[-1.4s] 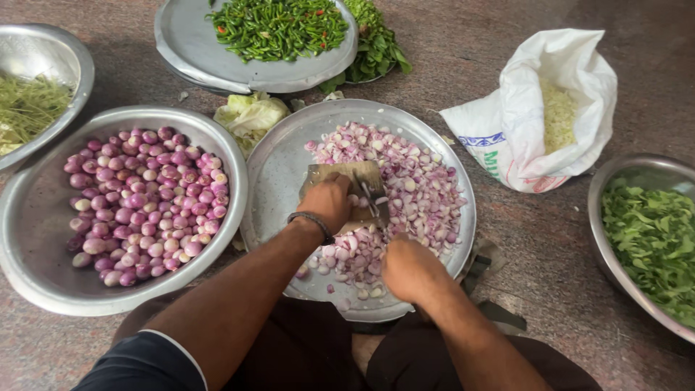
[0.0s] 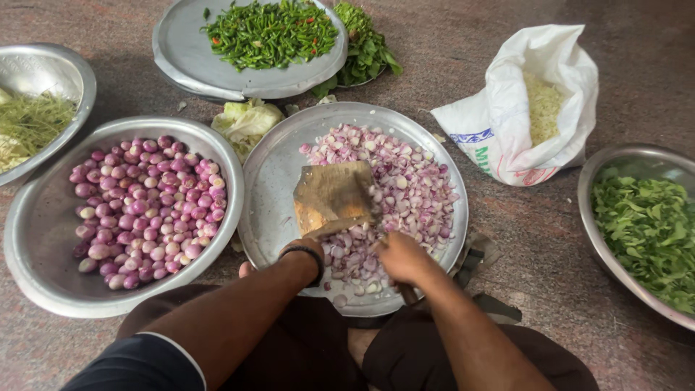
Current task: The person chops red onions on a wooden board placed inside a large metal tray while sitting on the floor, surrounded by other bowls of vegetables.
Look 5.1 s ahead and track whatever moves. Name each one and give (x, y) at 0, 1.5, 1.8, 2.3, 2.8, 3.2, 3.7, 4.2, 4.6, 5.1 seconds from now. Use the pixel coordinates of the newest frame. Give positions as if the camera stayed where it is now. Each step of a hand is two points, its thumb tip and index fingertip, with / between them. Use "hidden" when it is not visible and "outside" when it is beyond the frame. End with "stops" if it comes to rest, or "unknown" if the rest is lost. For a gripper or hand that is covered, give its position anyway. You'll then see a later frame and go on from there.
knife with wooden handle: (389, 252) (359, 223) (358, 231) (362, 216) (364, 218) (366, 220) (361, 220) (363, 223) (370, 216) (396, 205)
left hand: (315, 274)/(308, 265) (338, 196)/(333, 193) (342, 194)/(336, 192) (341, 195)/(337, 193) (341, 193)/(340, 194) (341, 194)/(339, 194) (337, 194)/(338, 196) (339, 194)/(337, 192) (333, 177)/(323, 179) (136, 203)/(114, 203)
right hand: (375, 245)/(382, 258) (370, 261)/(379, 248) (361, 253)/(370, 255) (377, 260)/(385, 243) (376, 263)/(384, 243) (376, 264)/(384, 249) (368, 260)/(378, 252) (375, 263)/(381, 260) (375, 249)/(387, 244) (398, 234)/(408, 241)

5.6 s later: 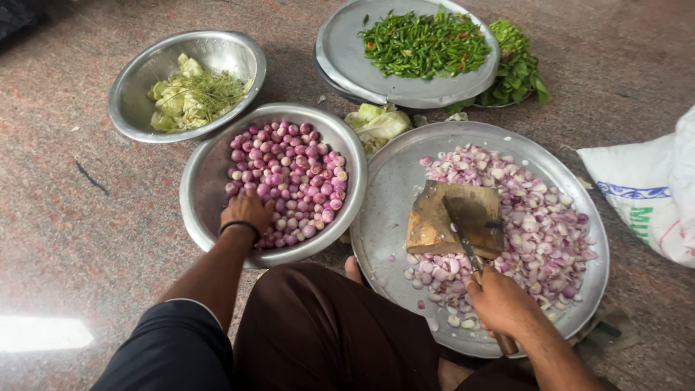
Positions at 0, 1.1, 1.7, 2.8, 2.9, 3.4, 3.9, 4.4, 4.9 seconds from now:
knife with wooden handle: (467, 248) (496, 240) (470, 243) (490, 246) (487, 241) (477, 249) (472, 253) (475, 253) (478, 250)
peeled small red onion: hidden (390, 185) (457, 218) (474, 219) (463, 211) (461, 220) stops
left hand: (273, 202)/(249, 191) (388, 193)/(383, 186) (446, 212)/(433, 209) (475, 229)/(472, 210) (468, 221)/(465, 203) (464, 219)/(456, 210) stops
right hand: (467, 281)/(478, 290) (484, 270)/(489, 283) (469, 279)/(480, 286) (479, 273)/(486, 279) (479, 274)/(487, 279) (478, 285)/(491, 280) (474, 305)/(486, 294) (473, 293)/(483, 289) (485, 299)/(492, 292)

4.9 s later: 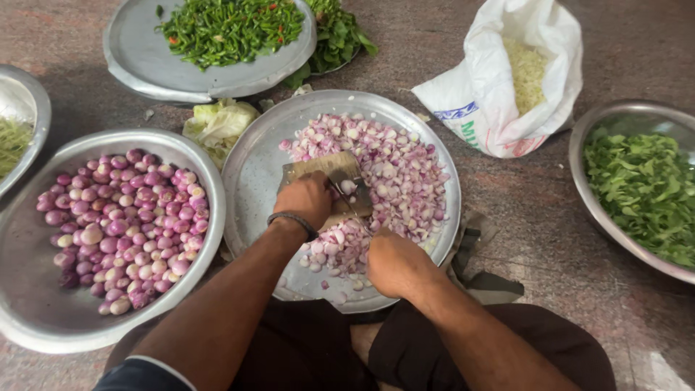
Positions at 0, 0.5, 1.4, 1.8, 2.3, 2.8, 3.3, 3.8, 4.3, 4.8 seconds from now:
left hand: (331, 190)/(323, 187) (326, 191)/(323, 189) (313, 180)/(310, 174) (334, 203)/(339, 198) (328, 194)/(322, 185) (328, 195)/(321, 191) (325, 193)/(319, 188) (323, 195)/(319, 190) (323, 192)/(320, 191) (323, 193)/(322, 195)
right hand: (374, 257)/(378, 246) (366, 259)/(373, 246) (364, 248)/(377, 251) (374, 246)/(387, 246) (375, 257)/(387, 241) (365, 264)/(370, 251) (363, 261)/(371, 249) (361, 262)/(370, 267) (369, 257)/(377, 242) (365, 261)/(370, 248)

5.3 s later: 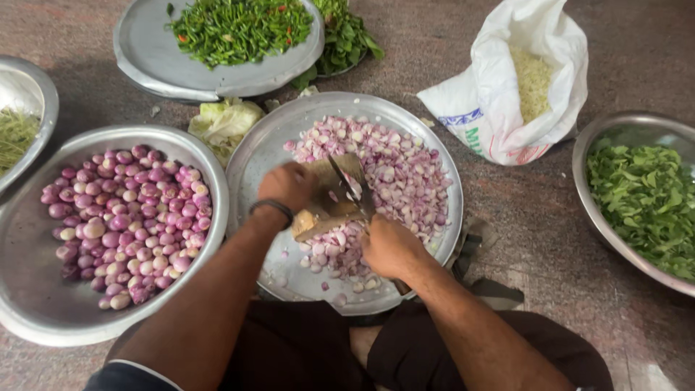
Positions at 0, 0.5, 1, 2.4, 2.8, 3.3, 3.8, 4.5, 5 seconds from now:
knife with wooden handle: (357, 202) (368, 201) (349, 215) (347, 222) (349, 215) (346, 215) (343, 218) (372, 206) (359, 215)
peeled small red onion: hidden hidden hidden hidden hidden hidden hidden (319, 192) (333, 200)
left hand: (313, 179)/(307, 182) (335, 206)/(330, 197) (331, 198)/(323, 193) (327, 195)/(323, 195) (330, 196)/(325, 196) (323, 197)/(321, 195) (320, 198)/(318, 198) (319, 191)/(320, 186) (336, 199)/(327, 195)
right hand: (362, 240)/(375, 242) (377, 235)/(389, 233) (371, 263)/(379, 249) (353, 254)/(365, 249) (367, 259)/(375, 252) (359, 258)/(364, 251) (352, 256)/(363, 247) (374, 237)/(381, 243) (372, 258)/(384, 238)

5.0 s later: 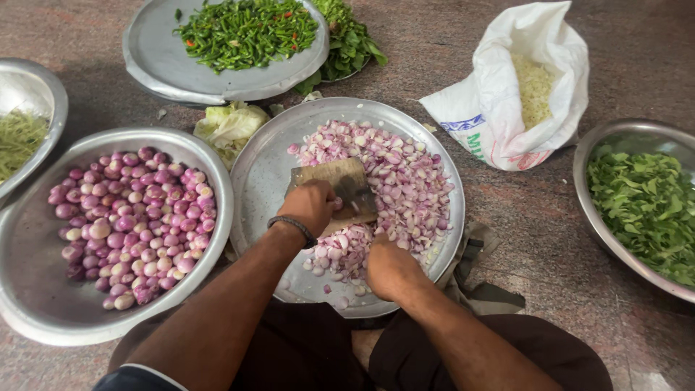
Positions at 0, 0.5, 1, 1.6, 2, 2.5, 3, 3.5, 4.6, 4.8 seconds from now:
knife with wooden handle: (362, 218) (351, 221) (346, 217) (352, 221) (346, 223) (343, 214) (367, 206) (363, 217) (362, 213) (353, 210)
left hand: (339, 202)/(330, 199) (329, 201)/(328, 201) (329, 201)/(327, 201) (331, 205)/(327, 198) (324, 203)/(324, 204) (312, 197)/(305, 201) (178, 243)/(155, 224) (192, 247)/(187, 237) (336, 200)/(338, 194) (321, 189)/(320, 181)
right hand: (375, 261)/(387, 242) (366, 261)/(374, 244) (359, 263)/(369, 243) (367, 266)/(378, 249) (360, 264)/(370, 247) (357, 257)/(371, 255) (375, 240)/(386, 241) (373, 251)/(387, 253) (368, 250)/(379, 248) (362, 246)/(373, 243)

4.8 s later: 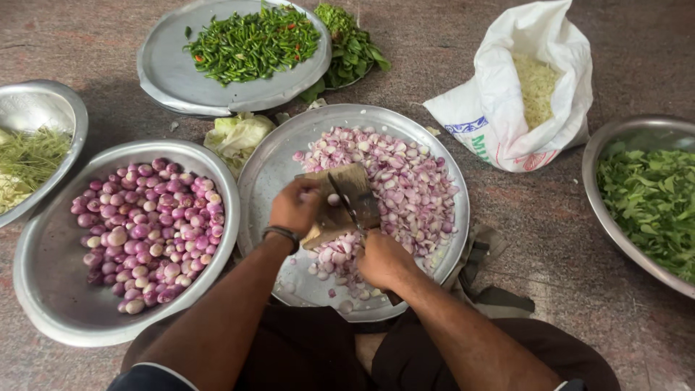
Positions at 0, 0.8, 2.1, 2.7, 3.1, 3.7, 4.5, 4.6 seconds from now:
knife with wooden handle: (353, 215) (354, 223) (358, 224) (351, 224) (349, 230) (383, 210) (357, 223) (355, 226)
left hand: (320, 195)/(319, 187) (336, 204)/(331, 202) (335, 206)/(331, 204) (330, 206)/(327, 205) (329, 208)/(325, 207) (341, 210)/(337, 202) (337, 206)/(335, 204) (335, 205)/(333, 204)
right hand: (361, 251)/(373, 248) (374, 270)/(380, 252) (380, 278)/(387, 260) (369, 274)/(378, 255) (358, 266)/(369, 261) (386, 243)/(397, 246) (373, 269)/(381, 256) (371, 274)/(379, 261)

